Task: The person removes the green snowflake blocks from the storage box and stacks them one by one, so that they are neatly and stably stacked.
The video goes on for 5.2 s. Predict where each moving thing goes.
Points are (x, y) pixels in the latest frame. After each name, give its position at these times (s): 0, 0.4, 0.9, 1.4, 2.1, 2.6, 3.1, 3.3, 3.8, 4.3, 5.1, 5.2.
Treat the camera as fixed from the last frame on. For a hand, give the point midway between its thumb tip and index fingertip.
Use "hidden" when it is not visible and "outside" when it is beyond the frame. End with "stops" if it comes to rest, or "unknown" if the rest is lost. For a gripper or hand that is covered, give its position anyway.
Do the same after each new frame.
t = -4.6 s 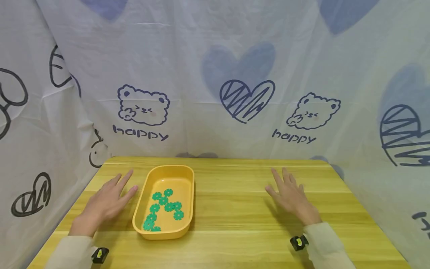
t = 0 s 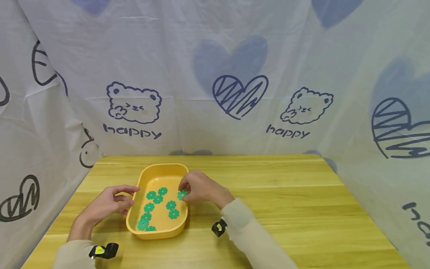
green snowflake block: (183, 195) (205, 193) (230, 193) (245, 194) (254, 200) stops
right hand: (181, 193) (201, 191) (225, 191) (241, 192) (249, 197) (250, 198) (249, 197) (246, 195) (219, 193) (183, 202) (159, 215) (156, 217)

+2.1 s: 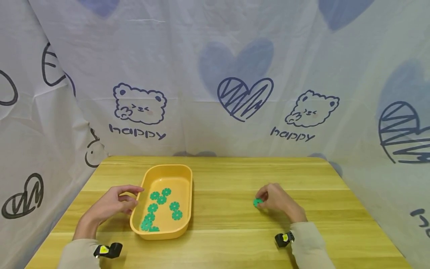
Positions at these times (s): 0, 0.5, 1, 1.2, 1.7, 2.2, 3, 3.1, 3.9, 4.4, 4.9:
right hand: (252, 199) (253, 200) (253, 200) (250, 197) (222, 195) (187, 204) (163, 216) (160, 218) (154, 224) (156, 225) (159, 220)

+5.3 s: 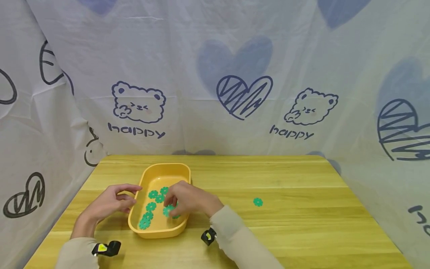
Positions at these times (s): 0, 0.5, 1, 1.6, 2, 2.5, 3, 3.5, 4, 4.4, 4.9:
green snowflake block: (168, 211) (188, 202) (212, 197) (248, 221) (248, 221) (250, 223) (246, 217) (245, 212) (258, 200) stops
right hand: (168, 209) (187, 200) (209, 195) (235, 194) (245, 205) (247, 220) (243, 214) (244, 209) (255, 198) stops

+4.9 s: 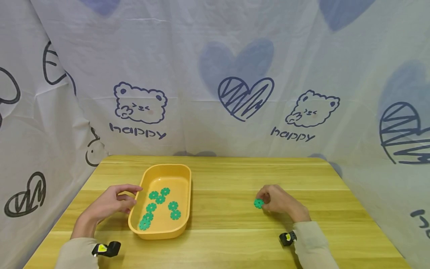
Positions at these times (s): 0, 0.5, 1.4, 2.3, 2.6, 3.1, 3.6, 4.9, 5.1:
right hand: (255, 200) (255, 200) (256, 201) (256, 199) (253, 197) (215, 195) (177, 202) (146, 222) (148, 222)

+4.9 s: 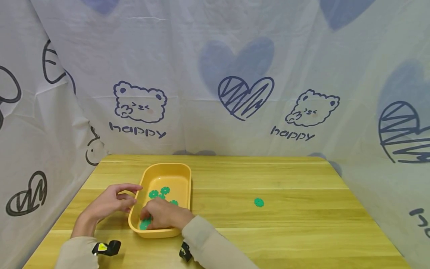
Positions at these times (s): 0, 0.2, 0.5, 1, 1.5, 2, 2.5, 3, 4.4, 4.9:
green snowflake block: (145, 224) (146, 225) (147, 225) (153, 217) (165, 209) (180, 200) (199, 197) (214, 195) (252, 195) (258, 199)
right hand: (146, 221) (148, 221) (150, 220) (155, 213) (167, 205) (182, 197) (199, 193) (213, 192) (249, 193) (254, 196)

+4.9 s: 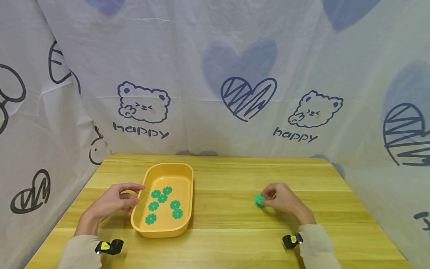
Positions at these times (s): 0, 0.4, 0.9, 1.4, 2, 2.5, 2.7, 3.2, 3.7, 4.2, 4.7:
right hand: (257, 197) (258, 199) (258, 199) (257, 199) (258, 197) (245, 191) (230, 190) (197, 193) (175, 198) (159, 207) (153, 215)

